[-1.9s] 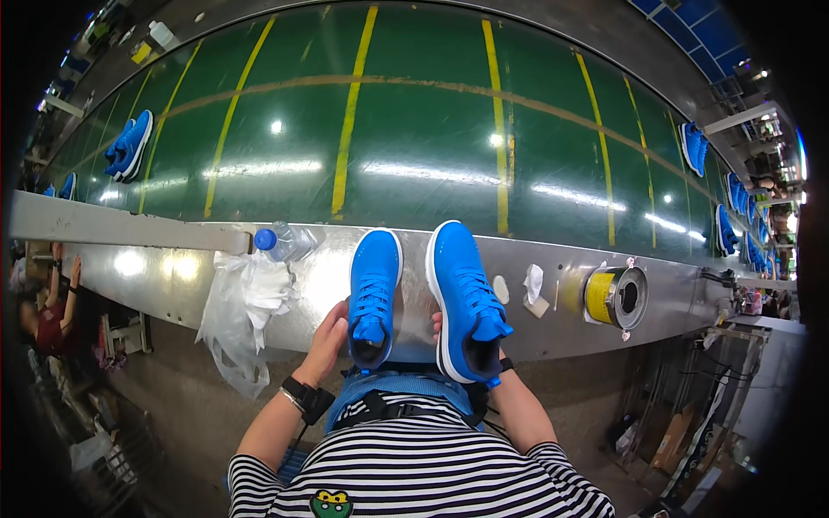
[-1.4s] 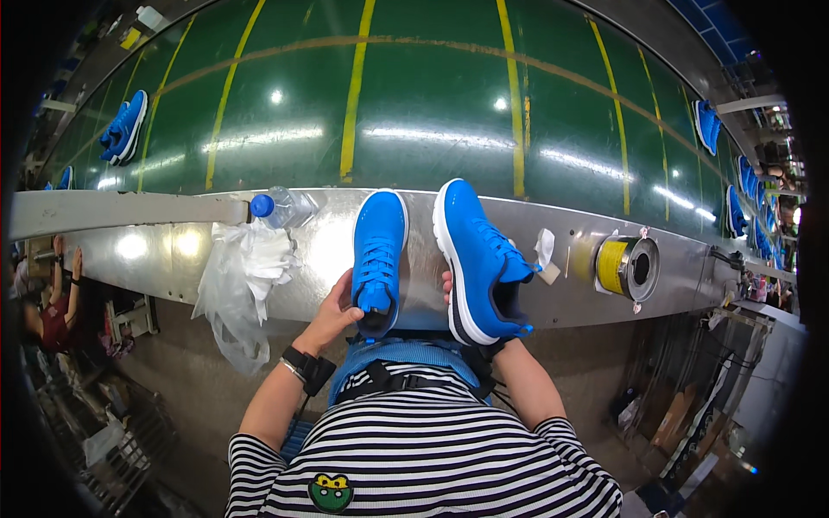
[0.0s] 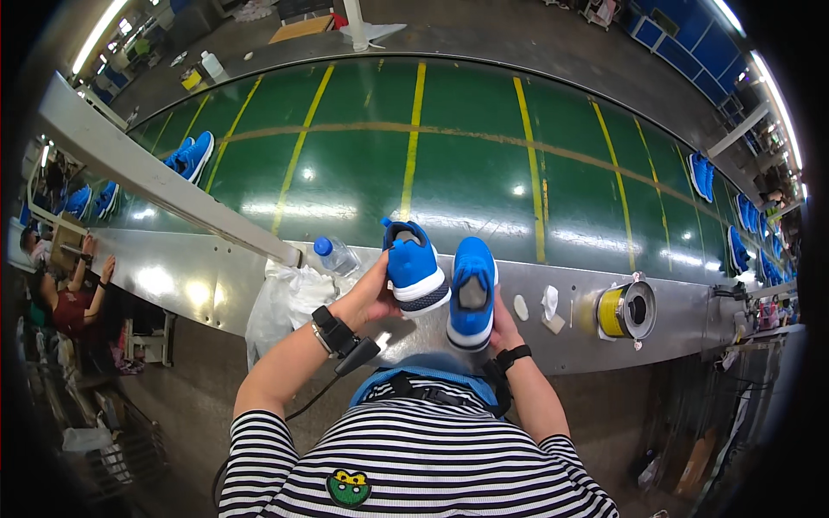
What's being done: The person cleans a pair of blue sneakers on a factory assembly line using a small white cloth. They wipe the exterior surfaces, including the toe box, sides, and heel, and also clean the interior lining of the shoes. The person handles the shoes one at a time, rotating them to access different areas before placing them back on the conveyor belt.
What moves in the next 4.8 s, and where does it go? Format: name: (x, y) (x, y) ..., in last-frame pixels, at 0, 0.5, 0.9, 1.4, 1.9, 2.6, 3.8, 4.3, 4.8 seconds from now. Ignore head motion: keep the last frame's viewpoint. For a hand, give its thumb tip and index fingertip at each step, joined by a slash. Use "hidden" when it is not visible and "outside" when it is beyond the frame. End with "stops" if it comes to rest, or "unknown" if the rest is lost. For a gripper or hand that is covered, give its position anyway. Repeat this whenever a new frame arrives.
blue sneaker, left foot: (413, 265) (407, 295) (415, 336) (437, 362) (463, 384) (459, 394) (434, 413) stops
white oval eraser pad: (521, 307) (521, 307) (521, 307) (521, 307) (521, 307) (519, 304) (454, 384) (462, 399) (449, 390)
left hand: (392, 244)/(414, 261) (389, 264)/(420, 279) (387, 332)/(398, 346) (427, 372)/(436, 325) (469, 374)/(444, 347) (469, 382)/(445, 367) (445, 380)/(430, 403) stops
right hand: (495, 286)/(472, 284) (418, 347)/(437, 266) (413, 383)/(442, 311) (446, 399)/(452, 332) (539, 294)/(541, 294) (517, 310)/(525, 301) (455, 396)/(473, 401) (461, 406)/(478, 411) (453, 400)/(472, 407)

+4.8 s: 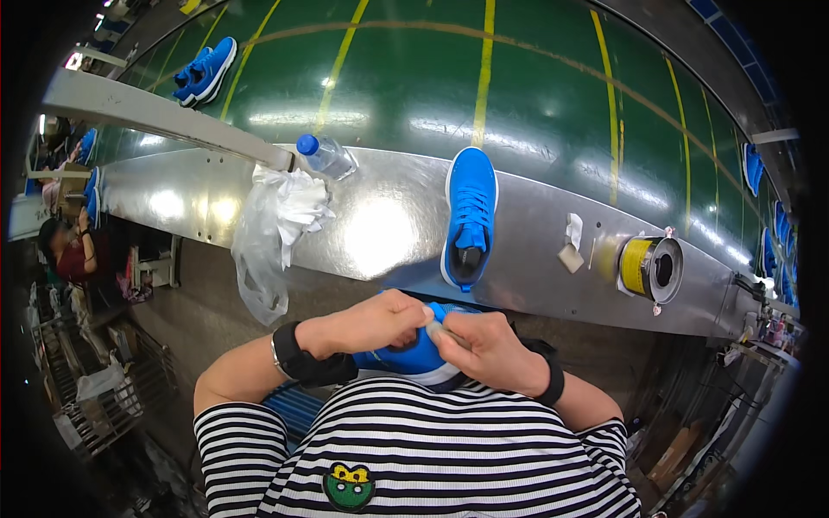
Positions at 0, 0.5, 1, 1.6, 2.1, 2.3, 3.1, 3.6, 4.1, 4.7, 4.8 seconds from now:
blue sneaker, left foot: (414, 352) (409, 340) (395, 313) (395, 292) (387, 290) (380, 284) (379, 271) (401, 278) (402, 276) (409, 276) (410, 276)
white oval eraser pad: (434, 329) (497, 285) (428, 318) (434, 322) (430, 311) (422, 287) (421, 275) (518, 244) (516, 254) stops
small white cloth: (574, 231) (574, 231) (574, 231) (574, 231) (574, 231) (574, 231) (574, 231) (574, 231) (574, 231) (653, 267) (663, 273)
left hand: (432, 312)/(410, 337) (403, 292)/(385, 330) (387, 336)/(401, 337) (402, 328)/(410, 311) (408, 325)/(413, 314) (407, 323)/(413, 313) (402, 306)/(406, 307) (404, 305)/(407, 304) (401, 293)/(396, 293) (399, 285)/(399, 275) (402, 283)/(400, 272)
right hand: (439, 340)/(461, 351) (497, 281)/(492, 299) (431, 321)/(443, 329) (439, 323)/(455, 330) (430, 313)/(444, 326) (423, 287)/(437, 302) (420, 286)/(432, 304) (520, 243)/(513, 256) (532, 252)/(541, 247) (654, 264)/(655, 263) (662, 273)/(663, 272)

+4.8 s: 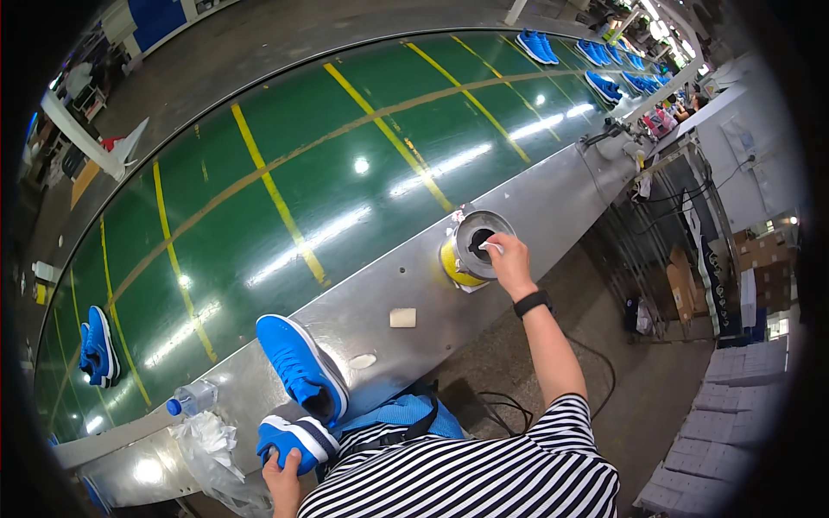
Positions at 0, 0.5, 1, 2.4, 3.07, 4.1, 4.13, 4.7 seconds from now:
blue sneaker, left foot: (297, 440) (298, 439) (291, 444) (261, 459) (255, 476) (256, 486) stops
small white cloth: (490, 246) (490, 251) (407, 353) (308, 461) (287, 476) (291, 482) stops
left hand: (293, 451)/(291, 441) (296, 448)/(294, 438) (305, 447)/(307, 448) (302, 469)/(309, 466) (265, 470)/(276, 471) (271, 467)/(282, 472) stops
right hand: (489, 247)/(490, 244) (490, 251)/(490, 250) (418, 349)/(415, 341) (310, 458)/(308, 456) (288, 481)/(286, 473) (286, 489)/(292, 479) (285, 494)/(289, 484) (301, 482)/(292, 487)

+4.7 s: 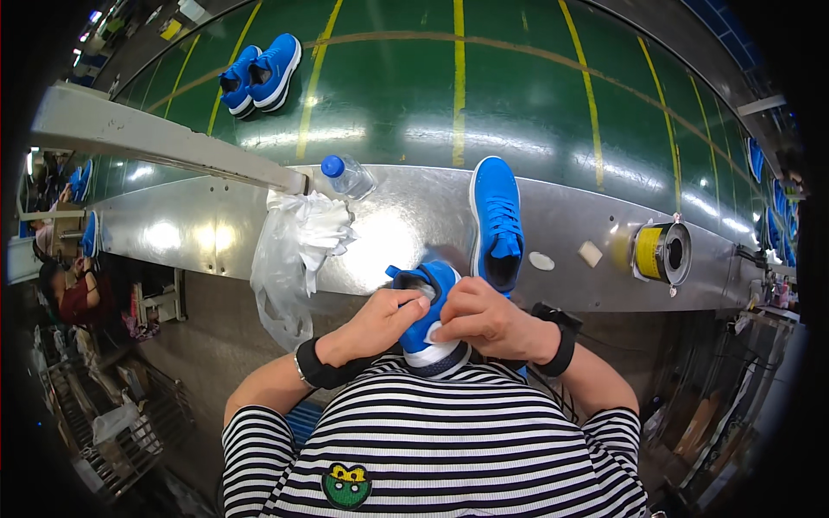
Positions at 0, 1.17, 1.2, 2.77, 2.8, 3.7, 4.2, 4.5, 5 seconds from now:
blue sneaker, left foot: (429, 316) (449, 210) (446, 211) (705, 156) (703, 152) (710, 169) stops
blue sneaker, right foot: (496, 223) (496, 223) (496, 223) (729, 160) (727, 156) (723, 175) stops
blue sneaker, left foot: (241, 80) (241, 80) (241, 80) (241, 80) (241, 80) (266, 67) (274, 79) (299, 65) (424, 181)
blue sneaker, right foot: (275, 71) (275, 71) (275, 71) (275, 71) (275, 71) (303, 73) (317, 84) (337, 70) (449, 213)
small white cloth: (435, 333) (594, 279) (596, 276) (595, 259) stops
left hand: (424, 303)/(422, 318) (447, 286)/(440, 276) (445, 291)/(439, 279) (470, 242)/(456, 231) (471, 242)/(456, 230) (294, 87)/(297, 77) (305, 106)/(296, 93) (339, 80)/(327, 70) (465, 269)/(453, 250)
right hand: (456, 338)/(446, 339) (594, 275)/(594, 269) (596, 273)/(598, 268) (705, 188)/(708, 174) (705, 186)/(708, 173) unknown

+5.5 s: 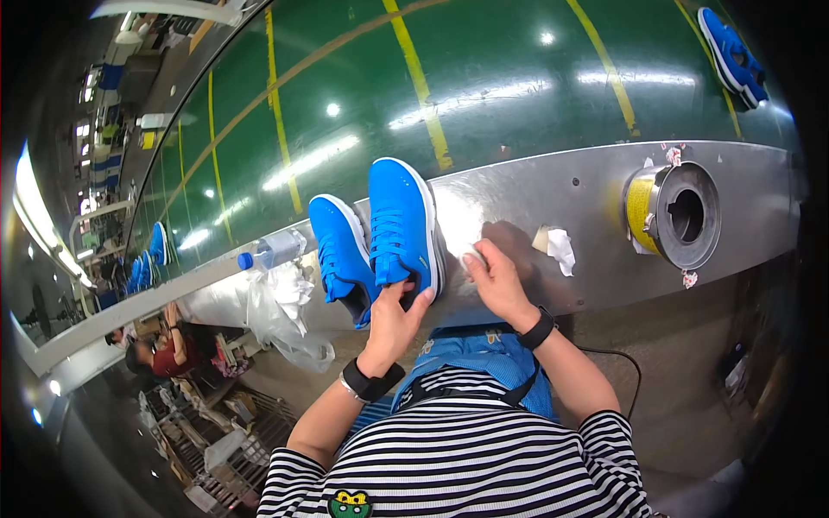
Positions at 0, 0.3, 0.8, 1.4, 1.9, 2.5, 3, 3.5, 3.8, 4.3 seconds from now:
blue sneaker, right foot: (403, 229) (400, 225) (386, 223) (373, 225) (371, 224) (376, 222) (384, 225) (387, 224) (390, 227) (395, 222)
white oval eraser pad: (471, 259) (432, 254) (422, 261) (398, 257) (392, 253) (389, 242) (401, 220) (387, 240) (448, 223) (540, 199)
left hand: (430, 297)/(411, 276) (405, 268)/(408, 260) (388, 267)/(392, 261) (386, 268)/(395, 269) (389, 267)/(396, 265) (392, 268)/(397, 262) (393, 268)/(396, 259) (392, 271)/(396, 262) (393, 267)/(400, 263) (431, 295)/(427, 278)
right hand: (466, 258)/(467, 256) (427, 253)/(429, 253) (414, 262)/(420, 262) (398, 260)/(407, 260) (395, 254)/(406, 255) (391, 247)/(403, 250) (400, 216)/(409, 227) (387, 245)/(399, 248) (425, 252)/(434, 254) (542, 203)/(545, 180)

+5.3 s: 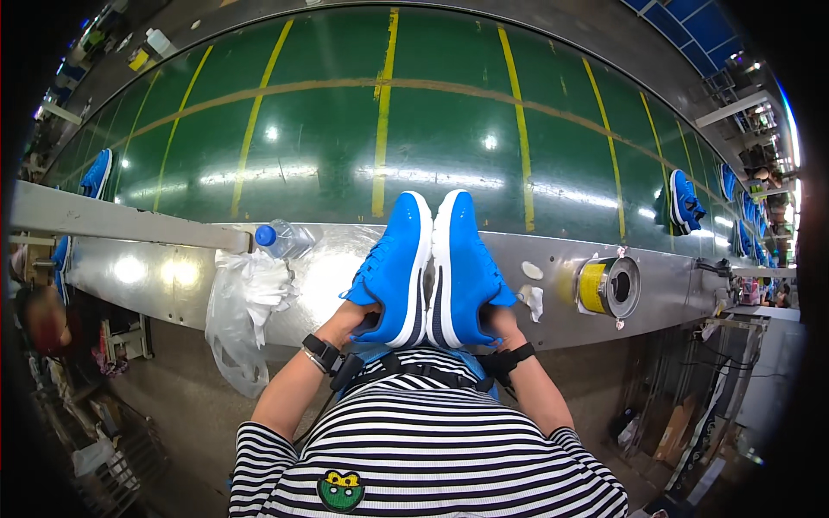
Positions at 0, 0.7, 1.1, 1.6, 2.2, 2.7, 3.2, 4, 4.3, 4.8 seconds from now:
blue sneaker, left foot: (395, 269) (393, 268) (390, 268) (370, 280) (355, 288) (358, 285) (354, 286) (373, 305) (380, 303) (364, 329)
small white cloth: (532, 302) (532, 302) (532, 302) (532, 302) (546, 303) (628, 300) (613, 294) (452, 263) (397, 263) (415, 267)
left hand: (385, 308)/(390, 287) (379, 296)/(383, 284) (376, 298)/(381, 284) (357, 311)/(364, 300) (345, 315)/(351, 306) (342, 315)/(351, 310) (333, 316)/(337, 307) (359, 337)/(354, 311) (345, 321)/(351, 291) (366, 308)/(349, 274)
right hand: (471, 302)/(467, 286) (472, 295)/(463, 282) (468, 299)/(461, 284) (467, 304)/(473, 274) (553, 298)/(554, 293) (625, 300)/(627, 293) (611, 295)/(614, 291) (459, 265)/(460, 254) (392, 264)/(395, 258) (413, 269)/(415, 262)

